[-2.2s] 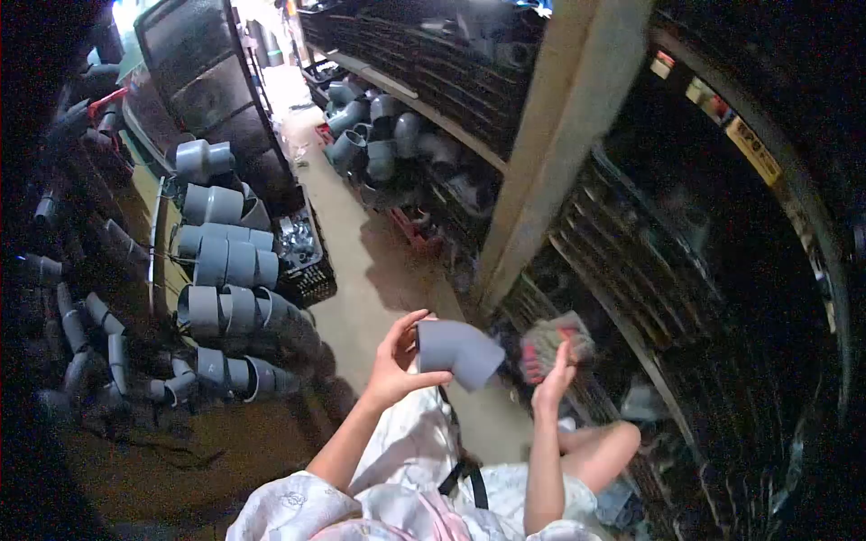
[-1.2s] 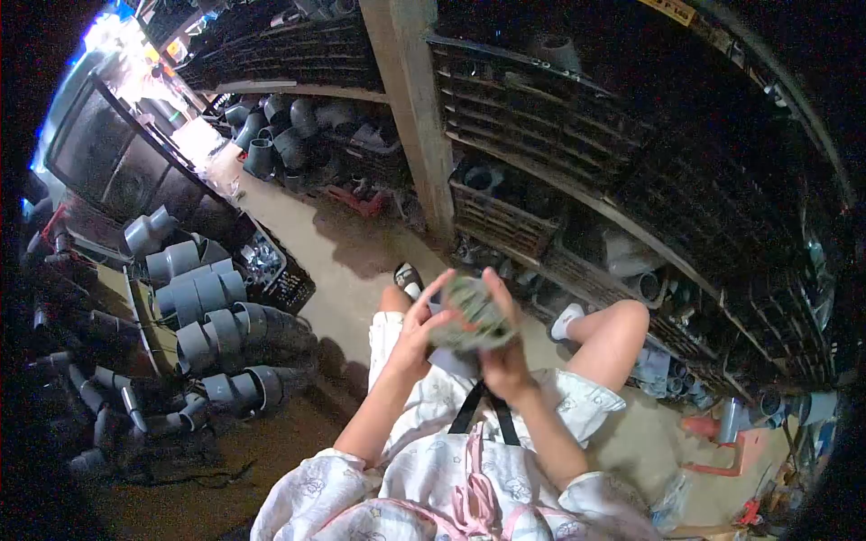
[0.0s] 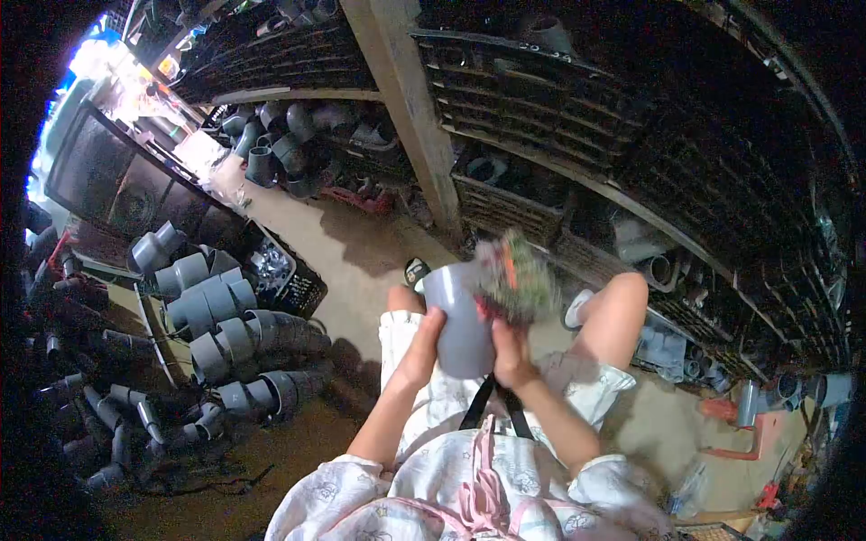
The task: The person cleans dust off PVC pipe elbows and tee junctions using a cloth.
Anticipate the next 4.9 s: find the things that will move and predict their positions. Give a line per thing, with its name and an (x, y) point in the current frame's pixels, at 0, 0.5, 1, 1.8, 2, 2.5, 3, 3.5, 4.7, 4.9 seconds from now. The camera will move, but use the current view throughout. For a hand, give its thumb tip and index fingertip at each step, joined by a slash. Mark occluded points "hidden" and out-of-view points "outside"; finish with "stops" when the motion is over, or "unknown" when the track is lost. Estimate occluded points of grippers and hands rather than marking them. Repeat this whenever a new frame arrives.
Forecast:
gray PVC elbow: (461, 319) (484, 302) (491, 289) (512, 293) (499, 280) (547, 302) (616, 316) (735, 377) (692, 444) (695, 444)
green and red cloth: (516, 279) (516, 243) (548, 252) (562, 209) (568, 241) (613, 258) (682, 291) (763, 382) (710, 456) (709, 426)
left hand: (435, 310)/(451, 290) (489, 307)/(480, 278) (489, 293)/(489, 270) (500, 289)/(504, 269) (489, 273)/(501, 255) (527, 285)/(541, 274) (615, 274)/(622, 277) (760, 328)/(757, 354) (707, 439)/(712, 413) (714, 420)/(715, 409)
right hand: (495, 315)/(477, 298) (519, 282)/(500, 261) (535, 285)/(510, 264) (564, 246)/(537, 228) (552, 280)/(542, 251) (595, 297)/(569, 275) (658, 321)/(645, 299) (738, 402)/(739, 377) (692, 459)/(693, 432) (691, 447)/(691, 416)

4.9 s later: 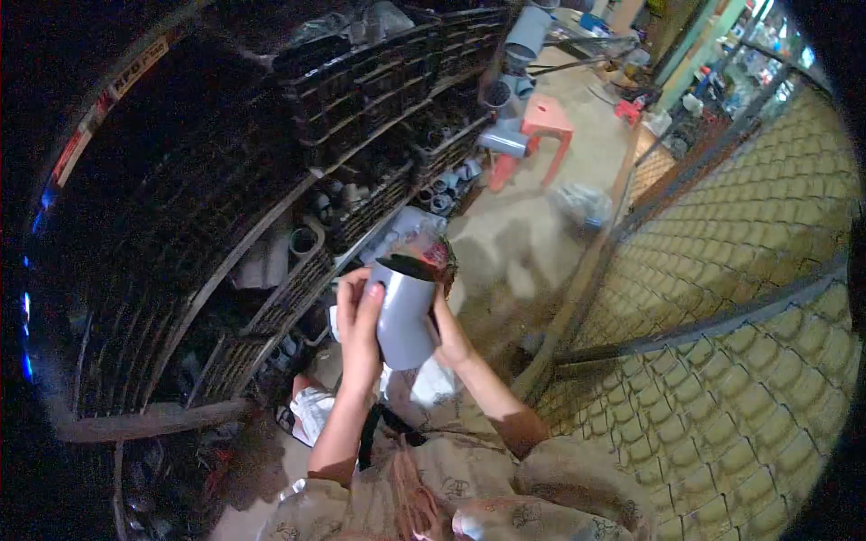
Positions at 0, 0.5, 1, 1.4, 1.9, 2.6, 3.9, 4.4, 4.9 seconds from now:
gray PVC elbow: (403, 311) (373, 315) (337, 317) (318, 317) (301, 356) (266, 414) (232, 418) (227, 429) (220, 415)
green and red cloth: (428, 254) (432, 271) (394, 281) (360, 276) (314, 308) (263, 316) (239, 338) (217, 356) (249, 376)
left hand: (375, 288)/(373, 277) (326, 288)/(345, 274) (303, 295)/(314, 292) (302, 301)/(303, 292) (304, 332)/(292, 312) (251, 405)/(240, 378) (207, 418)/(222, 400) (222, 438)/(206, 409) (225, 433)/(210, 408)
right hand: (437, 288)/(412, 274) (418, 305)/(404, 284) (391, 314)/(371, 303) (360, 309)/(350, 290) (319, 343)/(307, 317) (281, 324)/(285, 309) (258, 341)/(243, 322) (230, 373)/(222, 371) (256, 389)/(245, 376)

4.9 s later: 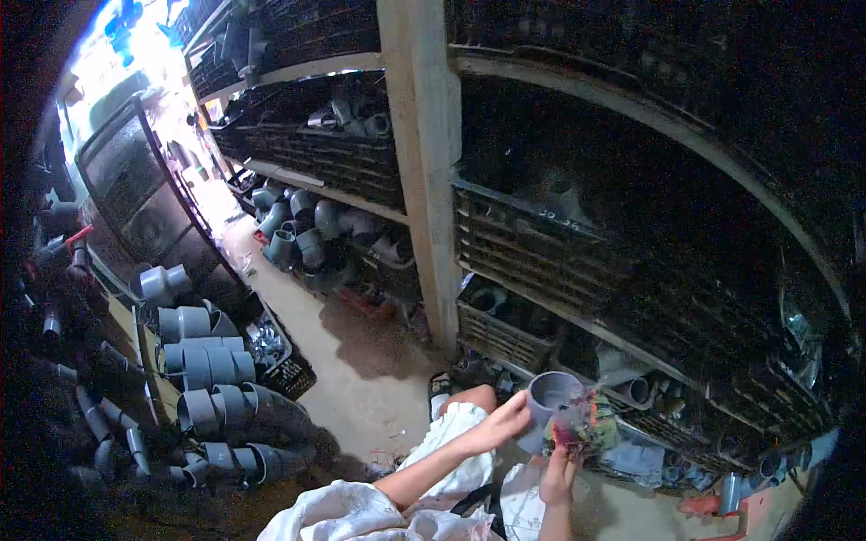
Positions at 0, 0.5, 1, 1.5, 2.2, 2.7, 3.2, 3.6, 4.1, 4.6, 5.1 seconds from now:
gray PVC elbow: (548, 410) (540, 408) (585, 395) (650, 327) (724, 338) (713, 378) (677, 362) (664, 351) (658, 397) (661, 389) (683, 383)
green and red cloth: (583, 426) (586, 402) (645, 338) (695, 290) (759, 349) (758, 391) (723, 370) (683, 385) (717, 384) (699, 410) (718, 396)
left hand: (537, 421)/(543, 391) (533, 409)/(542, 386) (590, 392)/(587, 365) (658, 328)/(648, 299) (725, 342)/(722, 311) (729, 378)/(725, 342) (691, 363)/(684, 335) (672, 359)/(669, 348) (671, 387)/(670, 368) (672, 373)/(672, 371) (685, 402)/(694, 351)
right hand: (581, 440)/(574, 417) (560, 424)/(561, 402) (637, 359)/(615, 346) (683, 318)/(661, 297) (740, 375)/(722, 332) (748, 404)/(736, 361) (709, 387)/(697, 357) (675, 393)/(675, 368) (687, 398)/(683, 376) (664, 417)/(669, 393) (707, 406)/(704, 380)

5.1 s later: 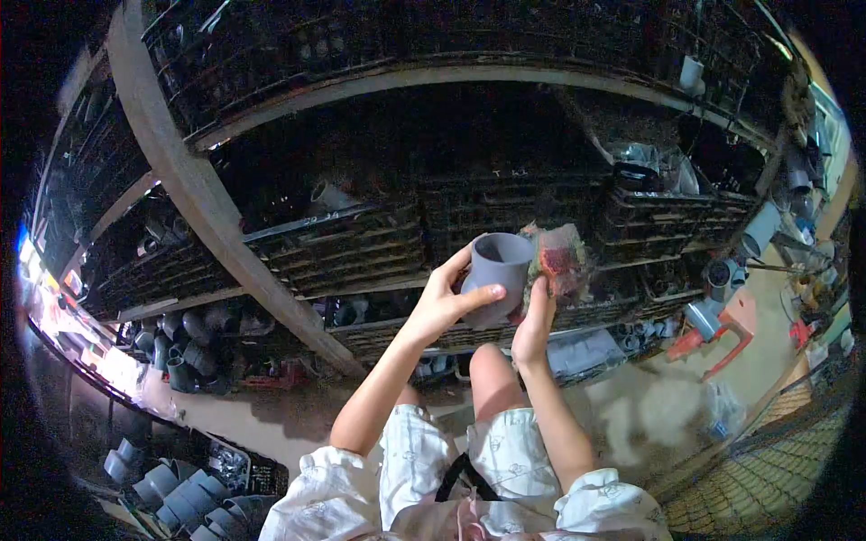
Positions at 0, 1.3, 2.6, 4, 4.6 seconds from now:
gray PVC elbow: (495, 277) (480, 280) (462, 247) (445, 257) (468, 276)
green and red cloth: (558, 264) (525, 306) (552, 251) (495, 246) (506, 237)
left hand: (504, 292)/(492, 244) (485, 294)/(474, 245) (456, 255)/(445, 232) (464, 269)/(416, 236) (481, 289)/(434, 246)
right hand: (547, 280)/(536, 259) (480, 328)/(475, 307) (545, 249)/(527, 237) (506, 253)/(463, 251) (522, 250)/(484, 240)

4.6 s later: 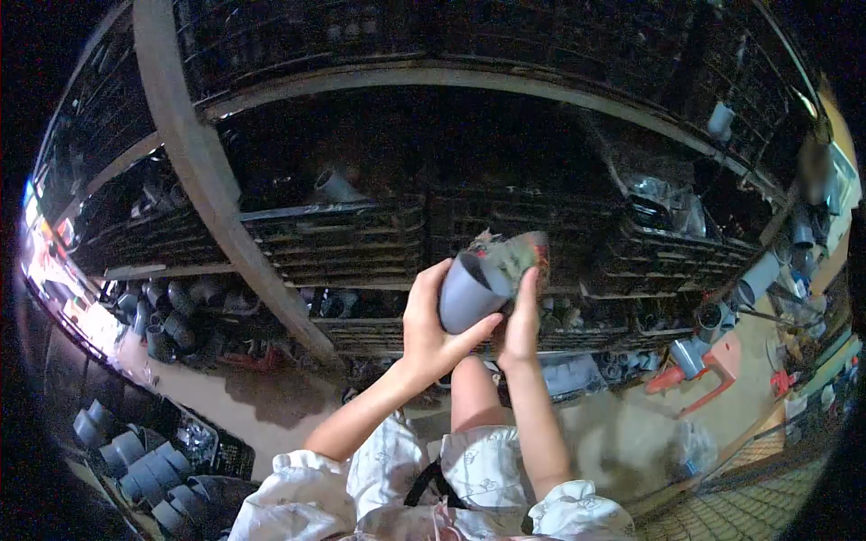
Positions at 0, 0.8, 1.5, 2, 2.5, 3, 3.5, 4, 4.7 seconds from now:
gray PVC elbow: (472, 293) (447, 358) (327, 340) (286, 400) (214, 305) (196, 290) (203, 289) stops
green and red cloth: (514, 257) (434, 286) (439, 327) (373, 393) (407, 398) (405, 389) (393, 404) (409, 393) (401, 402)
left hand: (481, 307)/(440, 257) (457, 380)/(440, 319) (364, 359)/(335, 310) (275, 393)/(279, 390) (201, 298)/(210, 314) (208, 277)/(209, 277) (247, 301)/(224, 295) (244, 301)/(228, 293) (246, 293)/(229, 279)
right hand: (529, 273)/(491, 257) (441, 311)/(450, 315) (431, 355)/(422, 332) (392, 396)/(380, 400) (421, 403)/(411, 410) (418, 382)/(408, 394) (404, 393)/(396, 406) (418, 386)/(410, 396) (411, 394)/(402, 407)

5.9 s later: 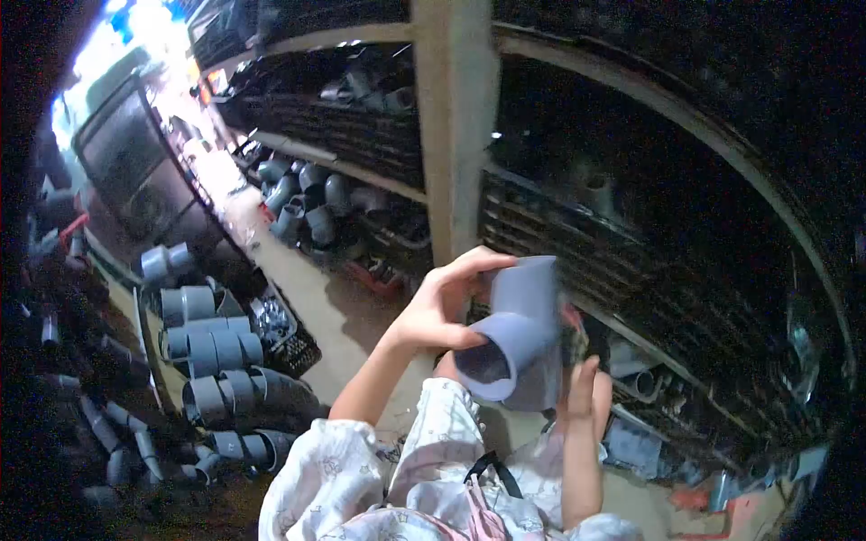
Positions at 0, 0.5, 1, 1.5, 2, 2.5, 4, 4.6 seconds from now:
green and red cloth: (572, 335) (704, 329) (755, 309) (744, 318) (727, 312) (729, 311) (694, 329) (669, 383)
gray PVC tee junction: (520, 338) (669, 325) (722, 278) (729, 334) (730, 341) (684, 346) (669, 385) (654, 370)
left hand: (485, 342)/(510, 267) (636, 366)/(618, 288) (683, 308)/(658, 216) (696, 287)/(678, 214) (716, 313)/(691, 255) (684, 306)/(654, 268) (669, 368)/(660, 303) (660, 353)/(644, 294)
right hand: (587, 348)/(555, 336) (680, 326)/(663, 310) (735, 300)/(734, 278) (737, 320)/(719, 290) (698, 316)/(673, 304) (692, 323)/(687, 293) (681, 353)/(682, 330) (672, 383)/(671, 367)

